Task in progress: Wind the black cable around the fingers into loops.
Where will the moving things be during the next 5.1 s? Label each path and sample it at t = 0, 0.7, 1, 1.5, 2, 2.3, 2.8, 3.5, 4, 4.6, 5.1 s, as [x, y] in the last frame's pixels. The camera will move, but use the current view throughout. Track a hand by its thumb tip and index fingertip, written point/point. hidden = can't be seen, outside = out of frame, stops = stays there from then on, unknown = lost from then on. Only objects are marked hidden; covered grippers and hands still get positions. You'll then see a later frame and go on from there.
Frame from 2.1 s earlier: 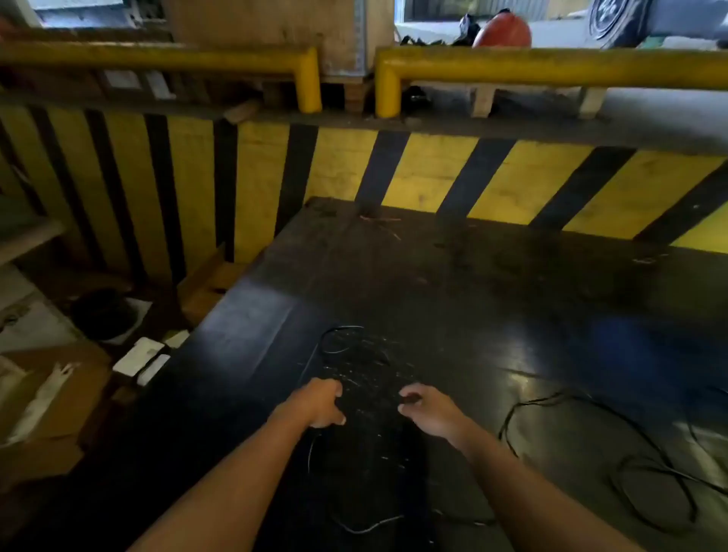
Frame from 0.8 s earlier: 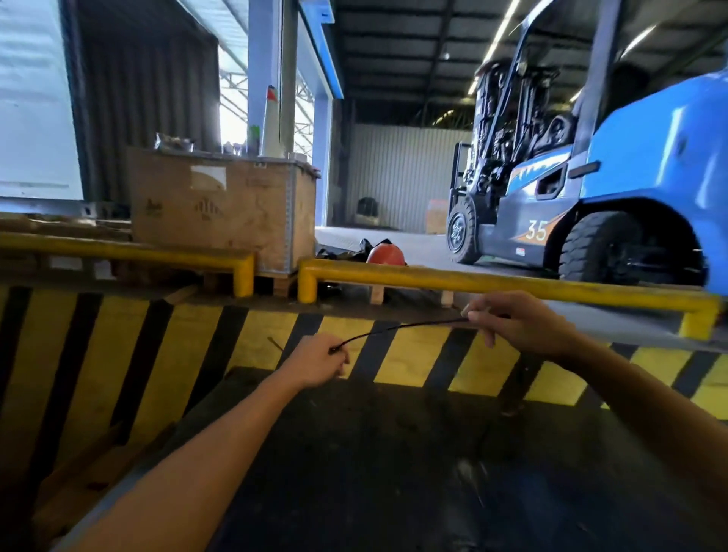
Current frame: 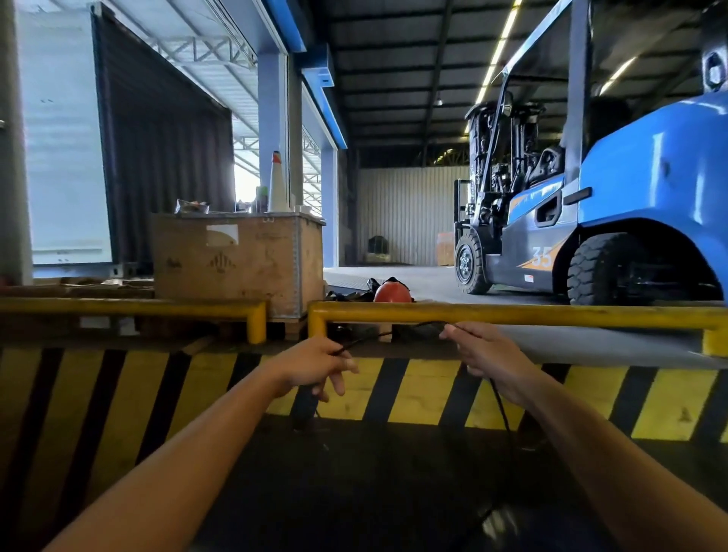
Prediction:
black cable: [438, 327] [373, 437] [400, 377] [347, 421] [370, 362] [352, 383] [388, 346] [400, 406] [347, 350] [379, 372] [342, 398]
left hand: [356, 360]/[362, 370] [347, 341]/[346, 332] [390, 378]/[415, 392] [353, 339]/[359, 334] [371, 303]/[407, 299] [356, 319]/[373, 317] [392, 294]/[427, 293] [417, 366]/[443, 377] [347, 304]/[363, 300] [383, 323]/[423, 332] [368, 362]/[363, 374]
right hand: [448, 327]/[439, 338] [389, 444]/[389, 458] [430, 347]/[429, 358] [382, 441]/[387, 456] [378, 453]/[373, 459] [409, 395]/[417, 409] [401, 409]/[394, 420] [442, 331]/[454, 340] [398, 419]/[406, 433] [392, 415]/[376, 414] [426, 349]/[432, 359]

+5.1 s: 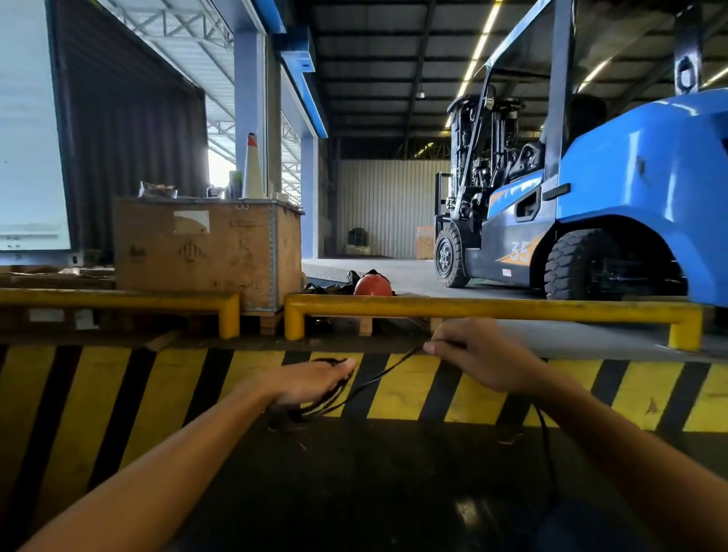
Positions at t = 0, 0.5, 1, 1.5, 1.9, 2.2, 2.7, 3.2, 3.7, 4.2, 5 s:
black cable: [330, 396] [367, 346] [370, 420] [365, 335] [390, 408] [380, 343] [376, 405] [393, 328] [358, 402] [417, 391] [407, 398]
left hand: [359, 358]/[352, 369] [364, 291]/[395, 293] [399, 385]/[414, 407] [356, 287]/[382, 294] [408, 363]/[435, 383] [379, 291]/[420, 296] [402, 366]/[414, 389] [381, 279]/[422, 284] [386, 364]/[383, 387] [415, 324]/[431, 382] [380, 332]/[400, 382]
right hand: [424, 346]/[430, 357] [355, 454]/[354, 467] [438, 338]/[447, 347] [387, 441]/[389, 454] [440, 317]/[445, 328] [387, 437]/[385, 438] [420, 350]/[428, 361] [401, 394]/[397, 396] [419, 388]/[420, 396] [436, 370]/[407, 359] [416, 390]/[414, 402]

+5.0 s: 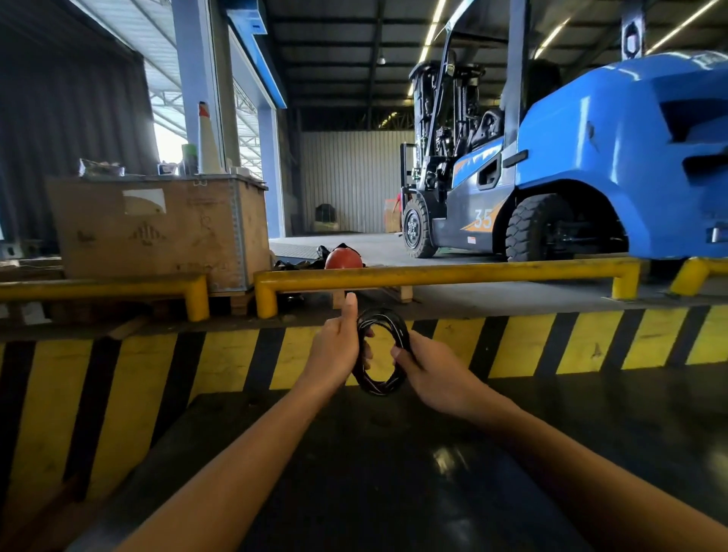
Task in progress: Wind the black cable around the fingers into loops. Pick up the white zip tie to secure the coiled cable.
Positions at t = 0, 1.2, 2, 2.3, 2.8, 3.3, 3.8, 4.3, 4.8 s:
black cable: [381, 353] outside [462, 517] [469, 480] [485, 455] [494, 427] [517, 416] [510, 414] [509, 414]
black tie with white tab: hidden outside [497, 451] [500, 419] [516, 399] [534, 374] [526, 378] [512, 377] [506, 377]
left hand: [353, 294]/[374, 340] outside [491, 461]/[493, 460] [499, 425]/[502, 429] [517, 400]/[517, 409] [503, 369]/[505, 363] [510, 355]/[525, 370] [501, 355]/[508, 381] [491, 357]/[500, 378]
right hand: [389, 345]/[387, 356] outside [499, 440]/[496, 434] [504, 411]/[498, 402] [522, 399]/[512, 402] [549, 370]/[538, 367] [535, 373]/[521, 380] [524, 384]/[520, 360] [511, 405]/[504, 392]

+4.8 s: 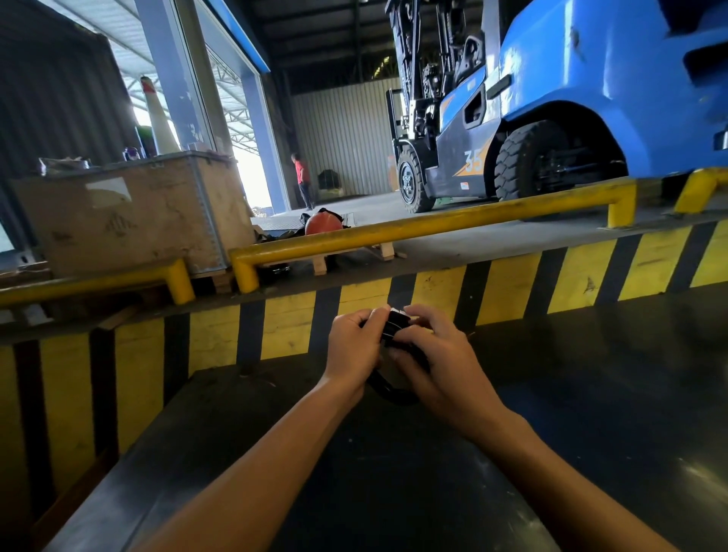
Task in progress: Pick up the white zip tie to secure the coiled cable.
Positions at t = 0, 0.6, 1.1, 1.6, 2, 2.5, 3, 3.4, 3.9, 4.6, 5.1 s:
black cable: [398, 362] [415, 393] [427, 499] outside outside [358, 526] [323, 456] [303, 448] [296, 442] [295, 458] [296, 446]
black tie with white tab: [396, 324] [424, 350] [456, 480] hidden hidden hidden [346, 468] [324, 466] [319, 457] [318, 486] [329, 479]
black tie with white tab: outside outside outside outside outside [364, 482] [334, 428] [312, 414] [305, 405] [314, 383] [309, 430]
left hand: [384, 305]/[398, 326] [417, 347]/[417, 352] [418, 495]/[413, 468] outside outside [382, 496]/[389, 502] [353, 411]/[358, 437] [336, 398]/[336, 427] [329, 387]/[325, 415] [323, 394]/[318, 420] [316, 373]/[336, 398]
right hand: [393, 353]/[389, 341] [425, 358]/[428, 339] [458, 483]/[460, 472] outside outside [392, 466]/[390, 462] [360, 431]/[349, 405] [347, 403]/[338, 394] [342, 400]/[332, 385] [345, 384]/[342, 369] [320, 425]/[315, 422]

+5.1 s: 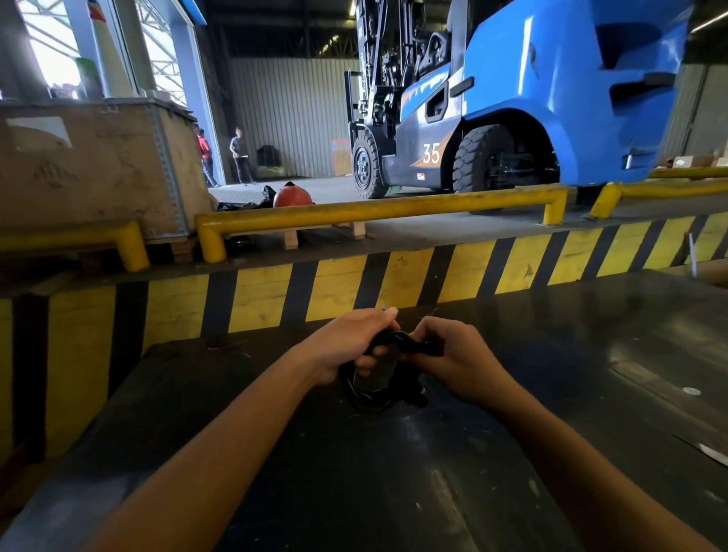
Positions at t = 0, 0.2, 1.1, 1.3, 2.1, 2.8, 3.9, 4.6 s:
black cable: [381, 372] [406, 347] [408, 378] [416, 381] [415, 365] [419, 362] [414, 395] [411, 502]
black tie with white tab: [415, 395] [438, 374] [408, 418] [419, 424] [428, 407] [439, 402] [400, 377] [393, 508]
black tie with white tab: [423, 346] [450, 330] [421, 326] [418, 332] [414, 329] [423, 324] [434, 391] [429, 477]
left hand: [398, 310]/[407, 334] [399, 345]/[399, 330] [397, 370]/[411, 340] [400, 368]/[415, 351] [400, 348]/[411, 322] [406, 344]/[417, 322] [406, 405]/[399, 393] [411, 524]/[408, 528]
right hand: [401, 354]/[403, 349] [426, 330]/[429, 326] [421, 329]/[409, 331] [418, 335]/[403, 340] [412, 345]/[414, 292] [424, 334]/[418, 331] [442, 388]/[441, 388] [421, 504]/[421, 479]

